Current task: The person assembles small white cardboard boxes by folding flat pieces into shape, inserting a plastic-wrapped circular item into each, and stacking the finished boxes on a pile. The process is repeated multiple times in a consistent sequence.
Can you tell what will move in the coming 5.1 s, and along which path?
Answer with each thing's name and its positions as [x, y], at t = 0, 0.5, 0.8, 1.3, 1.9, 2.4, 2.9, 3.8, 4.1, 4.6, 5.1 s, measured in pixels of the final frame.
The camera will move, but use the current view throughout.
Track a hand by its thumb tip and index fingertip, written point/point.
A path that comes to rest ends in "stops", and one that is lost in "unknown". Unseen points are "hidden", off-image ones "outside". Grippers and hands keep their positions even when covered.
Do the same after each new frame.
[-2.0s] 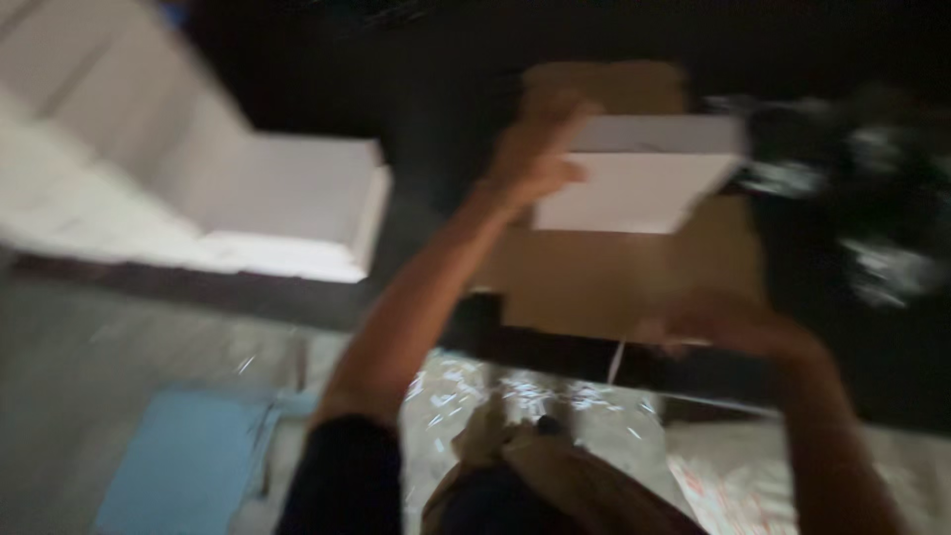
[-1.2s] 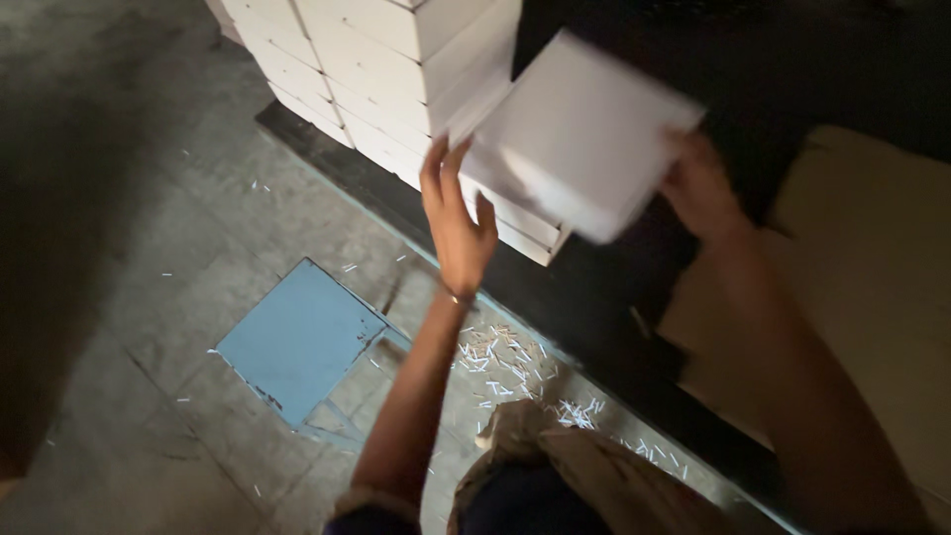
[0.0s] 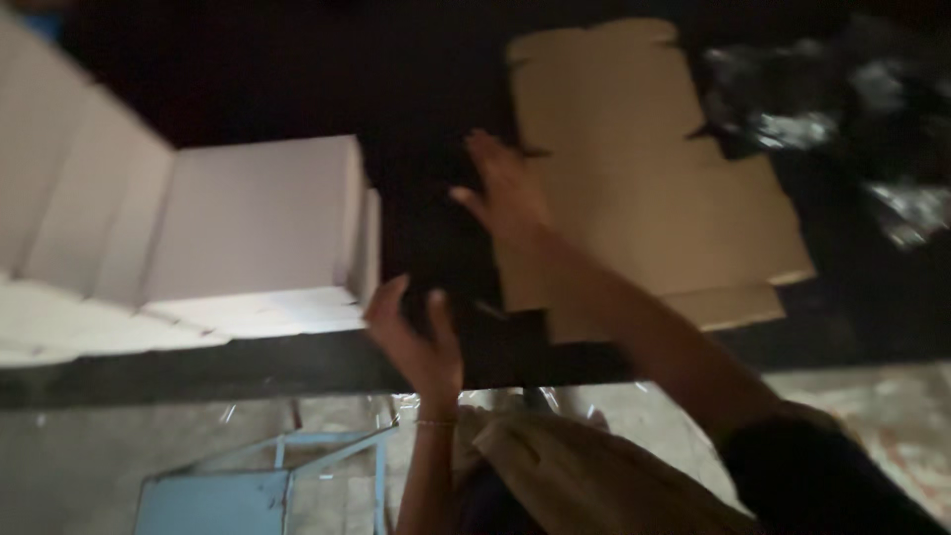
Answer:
foldable white cardboard box: [639, 193] [623, 209] [635, 203] [621, 200] [635, 195] [625, 183] [628, 192] [654, 201] [666, 194] [637, 186] [634, 205]
left hand: [436, 293]/[394, 279] [517, 283]/[490, 264] [493, 247]/[470, 240] [527, 262]/[525, 253] [554, 224]/[526, 241] [530, 180]/[523, 166] [577, 174]/[572, 157] [603, 371]/[595, 337] [559, 333]/[579, 284] [490, 184]/[498, 175] [508, 153]/[529, 161]
right hand: [454, 185]/[472, 134] [752, 241]/[792, 220] [780, 224]/[783, 203] [738, 246]/[719, 229] [703, 203]/[674, 191] [683, 166]/[682, 154] [634, 168]/[636, 157] [666, 367]/[673, 342] [660, 354]/[644, 328] [684, 309]/[667, 300] [687, 316]/[668, 308]

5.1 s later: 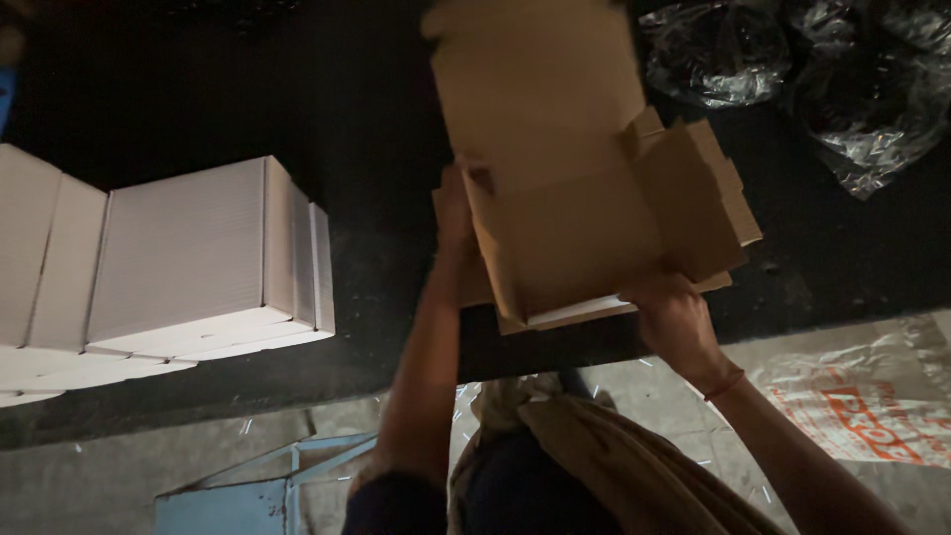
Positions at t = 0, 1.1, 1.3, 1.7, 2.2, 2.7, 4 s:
foldable white cardboard box: [565, 201] [572, 208] [562, 206] [545, 203] [542, 187] [566, 191] [556, 220]
left hand: [456, 157]/[481, 162] [528, 199]/[470, 173] [513, 223]/[471, 210] [467, 225]/[450, 206] [481, 229]/[463, 188] [670, 259]/[635, 157] [650, 186]/[663, 185]
right hand: [645, 301]/[624, 294] [587, 312]/[562, 295] [578, 314]/[562, 301] [565, 314]/[542, 297] [559, 300]/[547, 271] [735, 186]/[701, 188] [647, 246]/[669, 210]

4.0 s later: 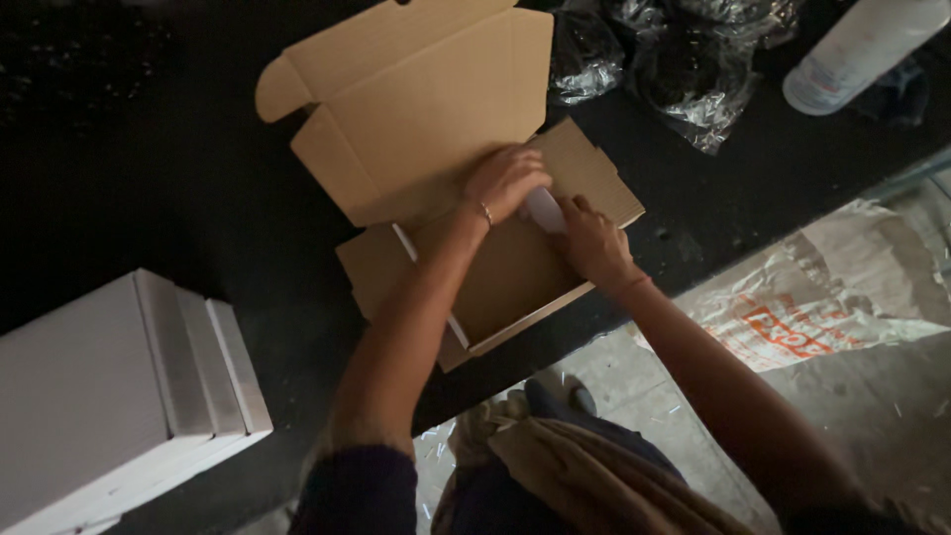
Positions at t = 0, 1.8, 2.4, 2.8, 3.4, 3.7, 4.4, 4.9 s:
foldable white cardboard box: [468, 238] [470, 219] [480, 209] [489, 206] [496, 248] [486, 236] [458, 165] [452, 159]
plastic-wrapped black disc: hidden [606, 141] [486, 245] [486, 245] hidden hidden hidden hidden
left hand: [539, 185]/[550, 180] [324, 302]/[303, 283] [342, 159]/[293, 152] [406, 168]/[349, 133] [470, 355]/[436, 285] [476, 335]/[436, 280] [362, 170]/[349, 162] [330, 101]/[327, 133]
right hand: [554, 239]/[562, 201] [660, 143]/[632, 88] [533, 94]/[549, 42] [532, 108]/[528, 59] [603, 272]/[560, 218] [583, 269]/[556, 216] [555, 97]/[541, 76] [547, 53]/[532, 40]

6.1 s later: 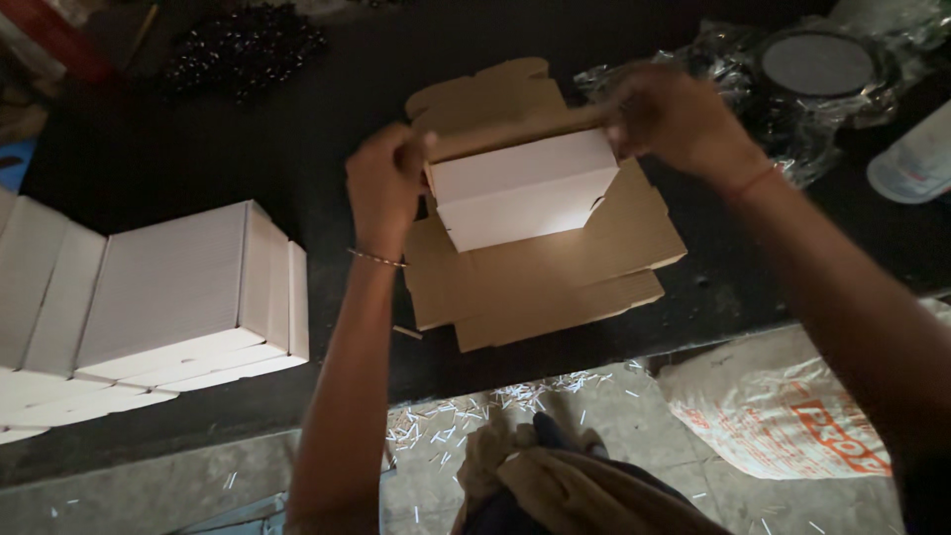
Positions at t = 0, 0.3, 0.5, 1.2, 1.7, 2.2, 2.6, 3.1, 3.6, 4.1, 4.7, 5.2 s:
foldable white cardboard box: [523, 184] [525, 192] [523, 192] [524, 192] [520, 188] [521, 186] [524, 186] [522, 188] [516, 174] [520, 174] [552, 239] [263, 200]
left hand: [431, 135]/[418, 154] [435, 147]/[421, 164] [447, 161]/[428, 152] [450, 159]/[436, 153] [423, 149]/[428, 138] [420, 169]/[418, 161] [419, 155]/[415, 156] [440, 184]/[424, 136] [439, 193]/[441, 187] [479, 178]/[444, 133] [482, 268]/[480, 211] [202, 381]/[126, 351]
right hand: [615, 125]/[618, 107] [621, 142]/[617, 134] [615, 137]/[619, 129] [616, 141]/[621, 133] [617, 138]/[620, 127] [614, 139]/[614, 121] [613, 130]/[611, 124] [609, 138]/[608, 117] [604, 154]/[601, 140] [593, 171]/[599, 167] [633, 245]/[626, 260] [384, 170]/[385, 147]

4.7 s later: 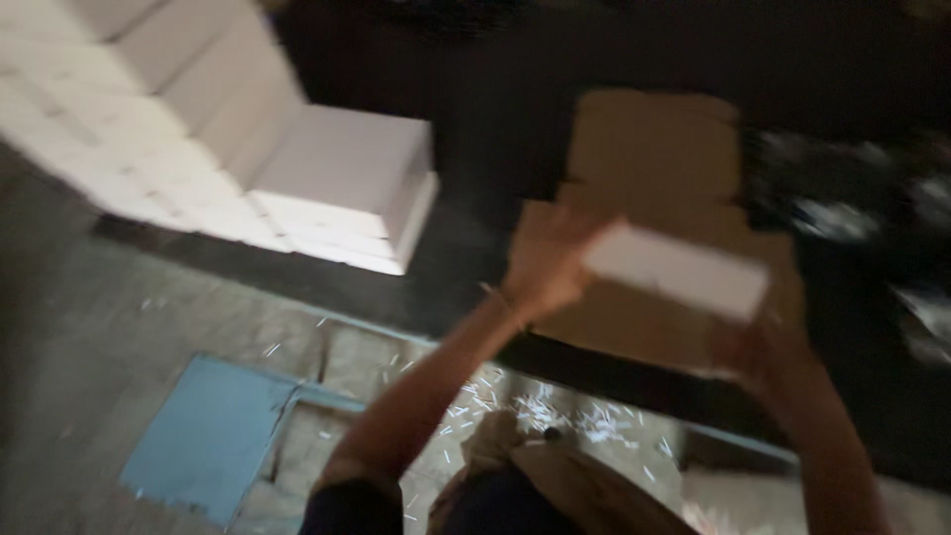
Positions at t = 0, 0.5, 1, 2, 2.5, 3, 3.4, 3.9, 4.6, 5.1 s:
foldable white cardboard box: [676, 273] [447, 125] [327, 149] [321, 139] stops
left hand: [590, 270]/[617, 218] [338, 245]/[307, 192] [407, 241]/[343, 197] [527, 303]/[508, 283] [510, 300]/[503, 277] [610, 330]/[591, 283] [618, 305]/[597, 269] [573, 230]/[575, 210] [585, 208]/[572, 208] [520, 342]/[515, 318]
right hand: [746, 322]/[729, 333] [553, 143]/[558, 126] [405, 133]/[439, 121] [748, 342]/[821, 326] [796, 352]/[794, 338] [660, 324]/[697, 290] [687, 294]/[689, 273] [698, 246]/[706, 235] [720, 198]/[729, 198] [739, 385]/[724, 376]

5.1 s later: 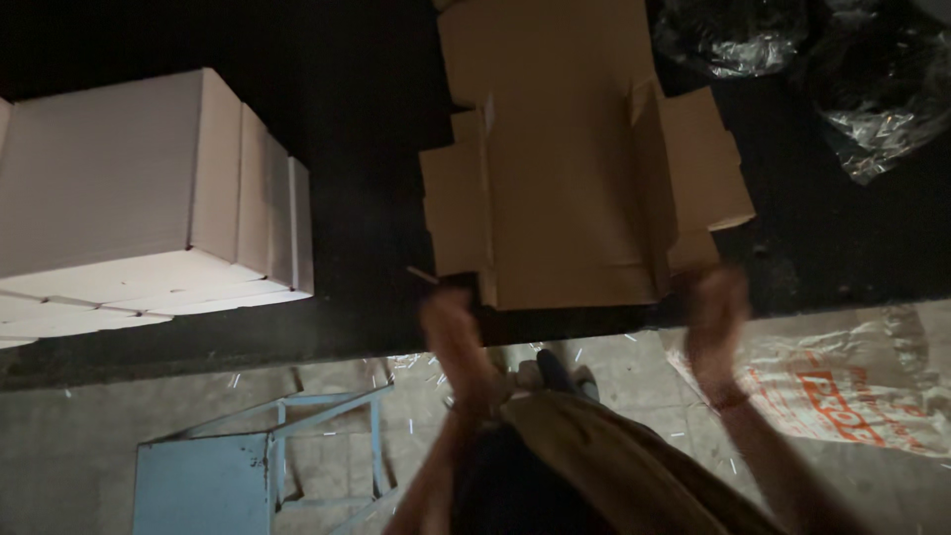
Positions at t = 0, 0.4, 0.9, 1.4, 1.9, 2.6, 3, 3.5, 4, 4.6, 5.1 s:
foldable white cardboard box: [562, 156] [566, 155] [564, 149] [564, 151] [552, 155] [559, 137] [559, 145] [564, 154] [566, 161] [556, 148] [561, 145]
left hand: [474, 309]/[460, 283] [537, 310]/[531, 286] [503, 290]/[509, 261] [541, 245]/[530, 197] [461, 247]/[438, 225] [432, 95]/[466, 98] [446, 82]/[487, 112] [469, 133]/[462, 117] [512, 168]/[476, 147] [508, 155]/[457, 141] [512, 155]/[463, 141]
right hand: [701, 273]/[683, 266] [591, 325]/[606, 296] [540, 362]/[538, 281] [546, 359]/[539, 284] [590, 312]/[561, 281] [606, 268]/[590, 257] [595, 281]/[573, 263] [583, 273]/[563, 261] [558, 280]/[541, 265] [534, 275]/[531, 257] [542, 64]/[540, 46]

